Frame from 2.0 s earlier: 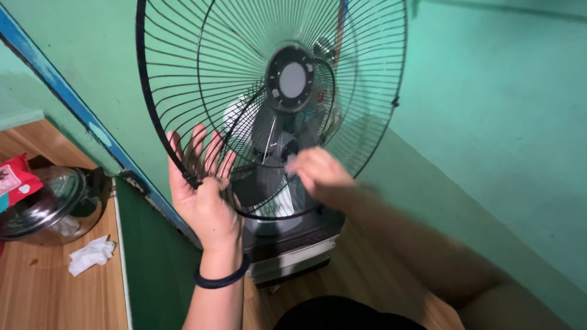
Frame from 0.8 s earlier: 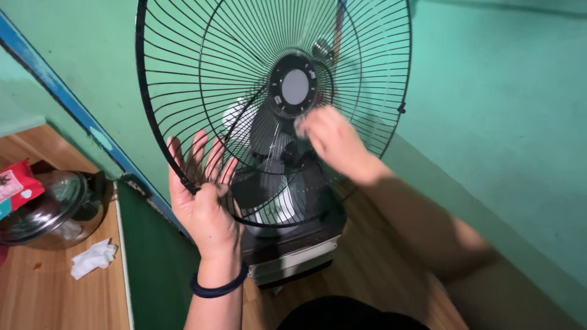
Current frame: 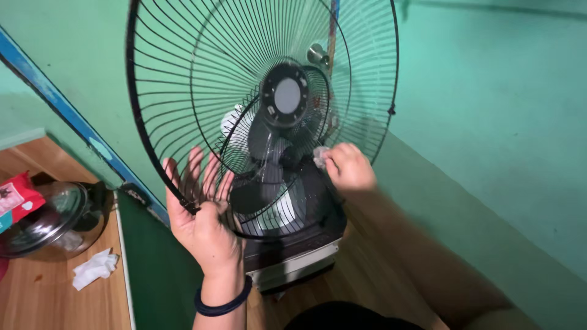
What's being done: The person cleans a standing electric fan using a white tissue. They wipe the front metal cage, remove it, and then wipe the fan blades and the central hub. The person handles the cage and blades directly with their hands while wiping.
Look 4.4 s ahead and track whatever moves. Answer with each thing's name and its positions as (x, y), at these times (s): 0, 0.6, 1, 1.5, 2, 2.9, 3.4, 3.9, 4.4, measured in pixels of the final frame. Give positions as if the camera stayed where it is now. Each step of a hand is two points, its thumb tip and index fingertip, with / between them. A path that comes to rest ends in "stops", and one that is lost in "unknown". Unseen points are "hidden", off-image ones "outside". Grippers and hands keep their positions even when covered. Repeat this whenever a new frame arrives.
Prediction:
black wire front fan cage: (274, 94) (284, 100) (282, 96) (291, 101) (297, 108) (286, 105) (299, 107) (301, 110) (298, 113)
small crumpled dusty tissue: (320, 157) (323, 141) (339, 146) (347, 142) (326, 132) (348, 132) (316, 130) (313, 138) (314, 148)
left hand: (215, 202)/(168, 155) (222, 205)/(176, 157) (217, 207)/(171, 158) (226, 208)/(182, 158) (235, 213)/(193, 166) (224, 214)/(180, 167) (231, 213)/(191, 167) stops
right hand: (327, 159)/(327, 155) (331, 138)/(332, 137) (346, 144)/(347, 141) (353, 138)/(358, 139) (327, 132)/(330, 124) (353, 128)/(353, 128) (322, 129)/(321, 123) (322, 145)/(318, 141) (320, 152)/(320, 148)

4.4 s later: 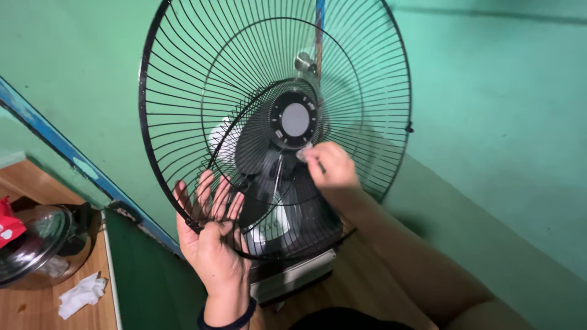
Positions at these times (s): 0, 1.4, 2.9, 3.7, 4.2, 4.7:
small crumpled dusty tissue: (304, 153) (320, 120) (346, 88) (344, 80) (354, 75) (357, 72)
left hand: (225, 224)/(183, 179) (224, 230)/(182, 186) (226, 230)/(183, 189) (227, 226)/(189, 186) (235, 232)/(197, 189) (233, 237)/(197, 195)
right hand: (309, 156)/(309, 152) (327, 122)/(329, 120) (345, 90)/(344, 84) (348, 80)/(346, 75) (352, 80)/(357, 72) (360, 70)/(358, 70)

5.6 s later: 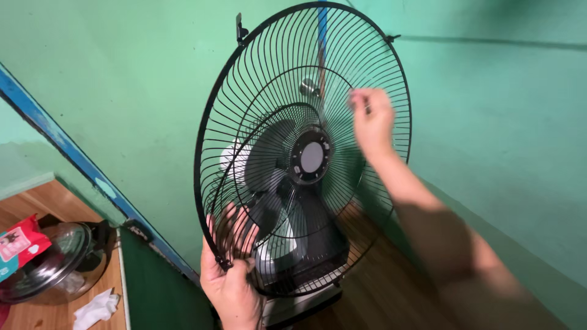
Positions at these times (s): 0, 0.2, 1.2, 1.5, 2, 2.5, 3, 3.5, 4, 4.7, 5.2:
black wire front fan cage: (306, 153) (304, 152) (313, 163) (309, 166) (313, 171) (323, 175) (318, 164) (278, 143) (267, 142) (255, 134) (252, 131)
small crumpled dusty tissue: (351, 99) (324, 127) (341, 93) (321, 112) (312, 130) (286, 170) (254, 220) (255, 231) (262, 225) (243, 235) (255, 243)
left hand: (243, 255)/(212, 215) (243, 253)/(214, 214) (245, 257)/(215, 209) (241, 254)/(216, 210) (245, 248)/(222, 202) (239, 230)/(222, 199) (235, 219)/(216, 189) (215, 230)/(185, 212) (220, 243)/(186, 226) (210, 242)/(187, 222) (203, 242)/(184, 223)
right hand: (353, 99)/(351, 98) (335, 117)/(334, 115) (345, 88)/(343, 85) (327, 108)/(325, 104) (315, 123)/(314, 119) (245, 215)/(240, 213) (261, 215)/(255, 214) (265, 245)/(261, 243) (277, 237)/(275, 233) (253, 230)/(250, 227) (268, 242)/(262, 240)

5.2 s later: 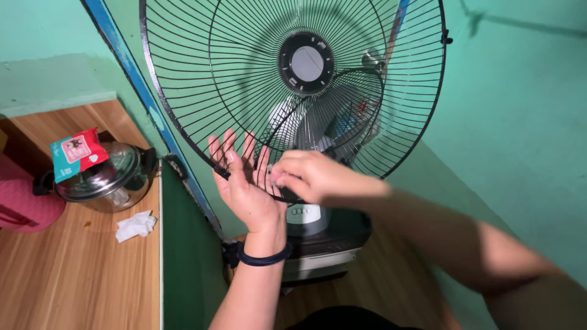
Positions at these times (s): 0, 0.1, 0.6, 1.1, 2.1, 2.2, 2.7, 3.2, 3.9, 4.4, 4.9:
black wire front fan cage: (299, 62) (301, 63) (299, 64) (304, 66) (302, 63) (303, 62) (304, 63) (307, 64) (308, 61) (317, 57) (350, 72)
small crumpled dusty tissue: (273, 176) (279, 157) (288, 182) (302, 166) (312, 159) (314, 187) (318, 163) (326, 126) (330, 133) (340, 175) (350, 191)
left hand: (227, 153)/(215, 136) (230, 152)/(218, 135) (225, 151)/(214, 135) (226, 148)/(213, 130) (219, 144)/(208, 125) (218, 143)/(207, 124) (215, 140)/(205, 123) (218, 138)/(206, 121) (218, 134)/(205, 117) (223, 131)/(206, 111) (254, 99)/(240, 73)
right hand: (285, 179)/(280, 176) (292, 159)/(285, 157) (299, 178)/(293, 178) (307, 164)/(304, 162) (312, 152)/(313, 148) (320, 179)/(318, 179) (325, 163)/(323, 161) (327, 126)/(328, 120) (332, 128)/(326, 121) (345, 172)/(343, 168) (354, 193)/(350, 189)

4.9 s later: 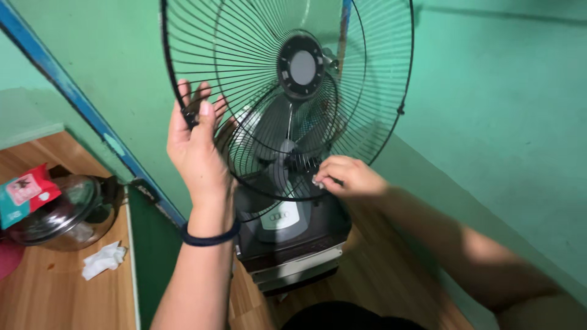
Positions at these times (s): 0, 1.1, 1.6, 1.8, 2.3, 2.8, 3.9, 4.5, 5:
black wire front fan cage: (294, 67) (403, 91) (374, 135) (367, 129) (344, 113) (334, 102) (297, 83) (295, 84) (290, 84)
small crumpled dusty tissue: (318, 182) hidden (319, 130) (299, 123) (264, 137) (244, 148) (258, 196) (266, 203) (281, 196)
left hand: (205, 105)/(187, 81) (364, 51)/(349, 33) (331, 150)/(319, 107) (308, 145)/(295, 104) (275, 147)/(252, 110) (243, 147)/(228, 121) (204, 151)/(185, 128) (205, 151)/(184, 127) (204, 152)/(178, 129)
right hand: (322, 182)/(318, 180) (338, 120)/(349, 117) (324, 107)/(337, 102) (314, 104)/(308, 98) (269, 138)/(264, 129) (256, 154)/(250, 150) (274, 199)/(264, 200) (279, 202)/(270, 203) (292, 202)/(285, 202)

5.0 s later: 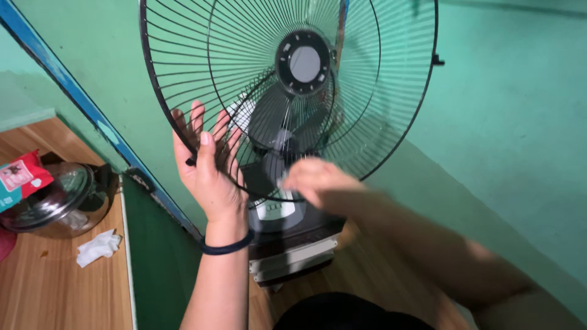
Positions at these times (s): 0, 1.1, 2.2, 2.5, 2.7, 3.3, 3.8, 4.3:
black wire front fan cage: (297, 62) (300, 65) (279, 56) (302, 70) (306, 73) (305, 74) (311, 77) (306, 72)
small crumpled dusty tissue: (284, 182) (316, 191) (306, 189) (246, 174) (252, 158) (270, 110) (302, 116) (316, 117)
left hand: (207, 133)/(177, 109) (209, 138)/(178, 113) (210, 139)/(172, 117) (221, 139)/(199, 117) (222, 143)/(203, 120) (220, 145)/(196, 120) (224, 147)/(195, 120) (225, 154)/(187, 120)
right hand: (295, 187)/(288, 187) (320, 193)/(312, 193) (311, 194)/(305, 189) (247, 173)/(241, 170) (232, 148)/(228, 146) (275, 121)/(274, 104) (311, 124)/(304, 124) (326, 123)/(319, 120)

